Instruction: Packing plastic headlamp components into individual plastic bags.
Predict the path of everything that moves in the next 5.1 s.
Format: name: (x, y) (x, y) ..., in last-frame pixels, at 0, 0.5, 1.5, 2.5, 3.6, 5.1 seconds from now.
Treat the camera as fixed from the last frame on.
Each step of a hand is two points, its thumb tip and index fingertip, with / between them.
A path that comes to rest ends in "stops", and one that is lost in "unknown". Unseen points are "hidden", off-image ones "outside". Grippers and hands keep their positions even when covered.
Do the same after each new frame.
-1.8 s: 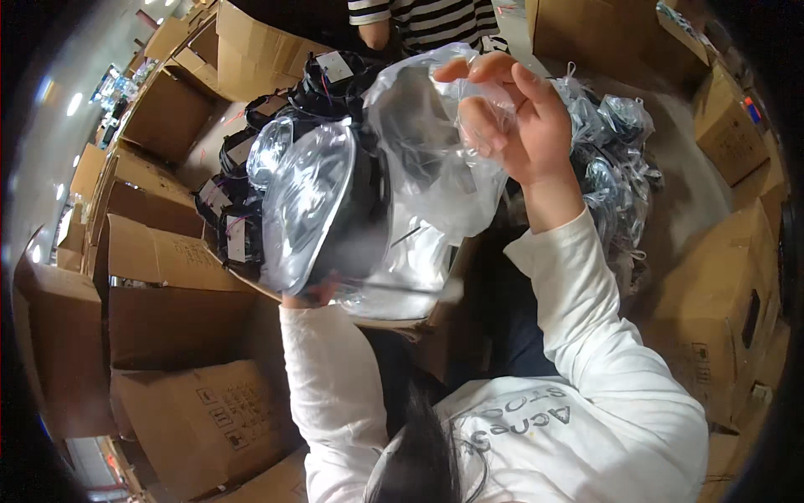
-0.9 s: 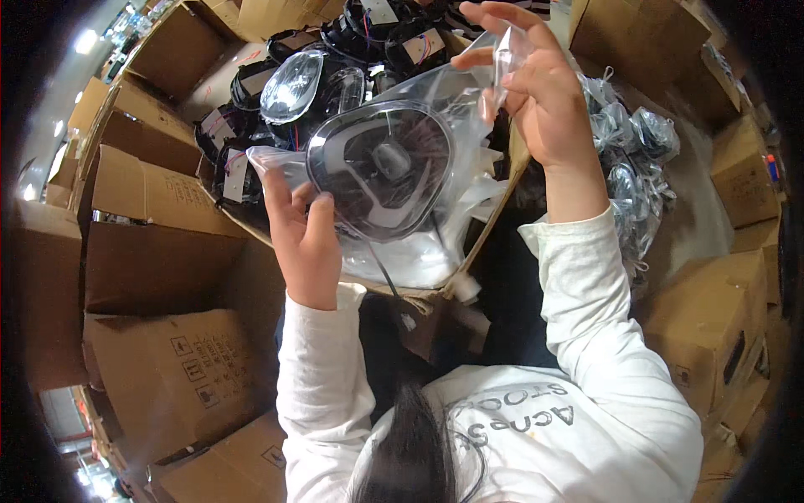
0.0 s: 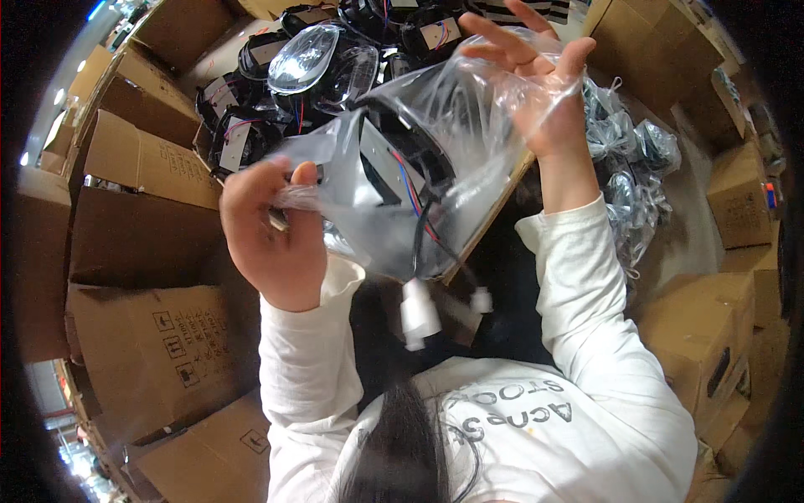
black headlamp with clear lens: (396, 170) (400, 178) hidden (405, 238) hidden (575, 132)
clear plastic bag: (421, 157) (397, 190) (427, 225) (424, 201) (432, 177) (565, 121)
left hand: (306, 176)/(281, 167) (268, 172)/(294, 161) (405, 211)/(418, 169) (408, 210)/(414, 191) (434, 212)/(428, 160) (389, 180)/(385, 175)
right hand: (540, 29)/(515, 2) (514, 66)/(424, 84) (418, 266)/(371, 120) (414, 220)/(405, 197) (448, 156)/(441, 152) (627, 44)/(618, 42)

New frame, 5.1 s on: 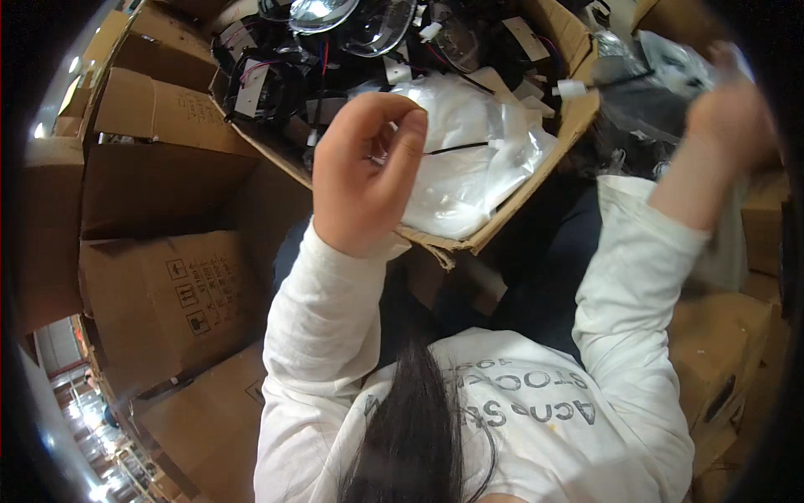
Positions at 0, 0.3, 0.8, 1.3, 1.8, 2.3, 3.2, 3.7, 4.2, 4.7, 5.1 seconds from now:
black headlamp with clear lens: (643, 111) (634, 128) (621, 151) stops
clear plastic bag: (656, 94) (622, 144) stops
clear plastic bag: (459, 145) (459, 145) (459, 145) (436, 142) (351, 127) (354, 61) (398, 83) (444, 51) (570, 44) (541, 55) (533, 68)
black headlamp with clear lens: (322, 165) (322, 165) (322, 165) (322, 165) (322, 165) (322, 165) (322, 165) (322, 165) (359, 153) (361, 153) (351, 163)
black headlamp with clear lens: (455, 41) (455, 41) (455, 41) (455, 41) (455, 41) (455, 41) (455, 41) (455, 41) (455, 41) (451, 23) (456, 20)
left hand: (426, 127)/(421, 120) (453, 128)/(445, 122) (407, 97)/(403, 91) (367, 105)/(368, 104) (417, 122)/(332, 60) (281, 72)/(321, 52) (433, 131)/(415, 111) (319, 87)/(313, 91) (357, 169)/(346, 117) (356, 169)/(355, 130) (349, 178)/(341, 145)
right hand: (709, 34)/(698, 29) (612, 57)/(601, 42) (495, 108)/(498, 88) (479, 121)/(469, 119) (418, 100)/(432, 75) (446, 140)/(452, 151) (426, 110)/(433, 119) (541, 21)/(557, 11) unknown

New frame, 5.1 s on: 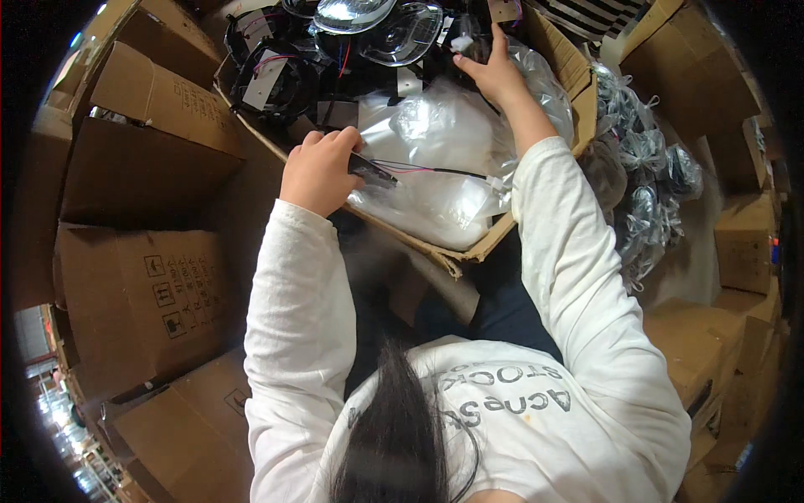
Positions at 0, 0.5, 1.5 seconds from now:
clear plastic bag: (540, 94) (563, 95) (569, 89)
black headlamp with clear lens: (362, 166) (366, 130) (463, 155)
black headlamp with clear lens: (472, 40) (506, 31) (554, 75)
left hand: (359, 181)/(354, 147) (346, 134)/(319, 118) (461, 149)/(423, 127)
right hand: (454, 62)/(496, 25) (494, 42)/(523, 17) (490, 113)/(477, 98)

